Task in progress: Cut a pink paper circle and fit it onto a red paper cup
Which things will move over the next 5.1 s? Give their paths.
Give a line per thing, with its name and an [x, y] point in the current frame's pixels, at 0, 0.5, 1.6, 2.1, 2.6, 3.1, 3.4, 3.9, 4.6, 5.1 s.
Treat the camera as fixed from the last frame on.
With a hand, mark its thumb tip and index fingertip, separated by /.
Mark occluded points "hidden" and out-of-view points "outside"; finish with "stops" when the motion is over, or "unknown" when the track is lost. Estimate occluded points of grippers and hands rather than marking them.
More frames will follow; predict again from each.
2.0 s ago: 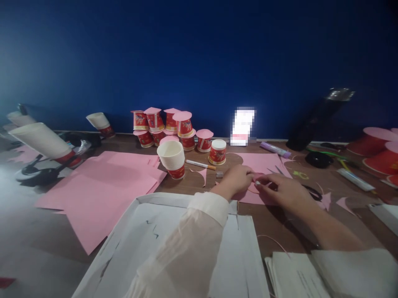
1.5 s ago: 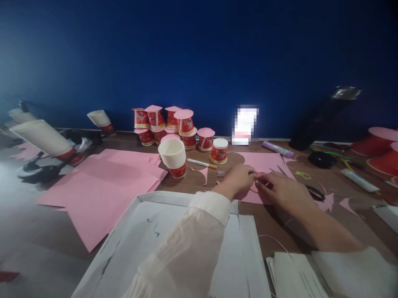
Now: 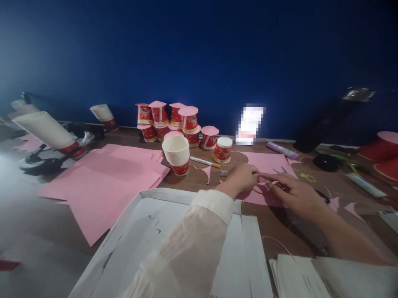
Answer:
pink paper circle: [262, 178] [262, 178] [261, 178] [263, 178] [263, 177] [264, 178] [273, 172] [278, 163] [271, 167] [269, 168]
small white glue cap applicator: [268, 183] [264, 184] hidden [272, 182] [297, 178] [323, 175] [320, 172] stops
left hand: [258, 175]/[261, 180] [259, 175]/[262, 179] [259, 175]/[262, 179] [259, 176]/[261, 178] [259, 176]/[261, 182] [260, 176]/[264, 181] [267, 168]/[274, 165] [260, 164]/[264, 151] [270, 163]/[259, 169] [270, 166]/[259, 172]
right hand: [268, 181]/[261, 179] [263, 182]/[262, 181] [260, 181]/[258, 178] [268, 185]/[273, 185] unknown

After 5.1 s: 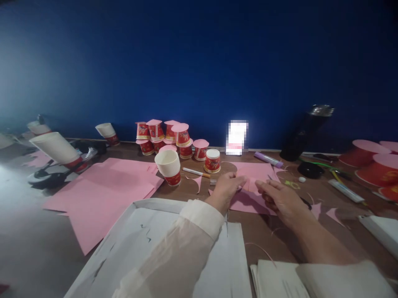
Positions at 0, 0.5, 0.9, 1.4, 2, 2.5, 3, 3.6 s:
left hand: [251, 175]/[242, 181] [247, 177]/[241, 182] [247, 177]/[241, 182] [250, 178]/[244, 181] [253, 187]/[250, 185] stops

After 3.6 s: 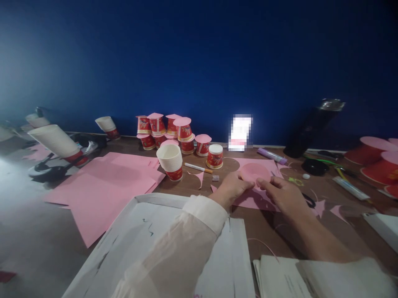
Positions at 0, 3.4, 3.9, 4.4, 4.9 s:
pink paper circle: [255, 173] [262, 174] stops

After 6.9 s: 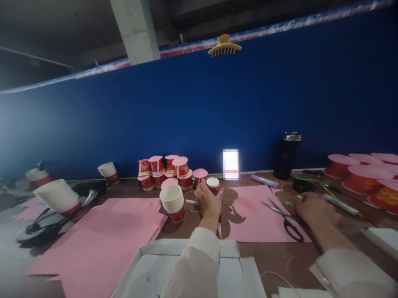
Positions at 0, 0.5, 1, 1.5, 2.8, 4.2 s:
small white glue cap applicator: [300, 198] [278, 178] [260, 154] [264, 199] [267, 208] [262, 209]
red paper cup with white base: [213, 187] [218, 185] [232, 196] [234, 194] [251, 215] [250, 215]
left hand: [219, 191]/[203, 179] [223, 188]/[211, 176] [236, 200]/[222, 182] [241, 200]/[224, 180] [265, 229]/[245, 198] [260, 222]/[250, 207]
right hand: [294, 195]/[298, 196] [278, 178]/[278, 174] [259, 154]/[260, 148] [262, 198]/[264, 196] [266, 202]/[263, 207] [263, 209]/[263, 208]

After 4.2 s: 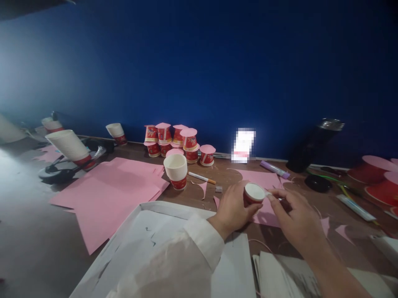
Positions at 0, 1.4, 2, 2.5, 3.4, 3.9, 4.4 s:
left hand: [262, 206]/[255, 190] [267, 206]/[254, 187] [263, 205]/[257, 188] [269, 213]/[253, 182] [262, 210]/[258, 190] [272, 218]/[257, 189] [268, 220]/[250, 184]

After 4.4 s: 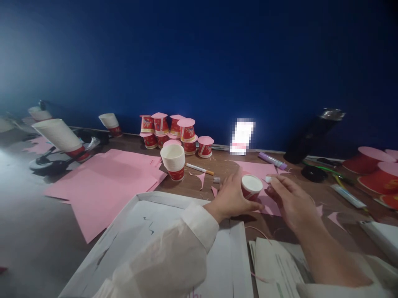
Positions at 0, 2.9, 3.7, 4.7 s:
left hand: [264, 209]/[248, 175] [261, 200]/[254, 182] [259, 200]/[255, 182] [261, 204]/[247, 173]

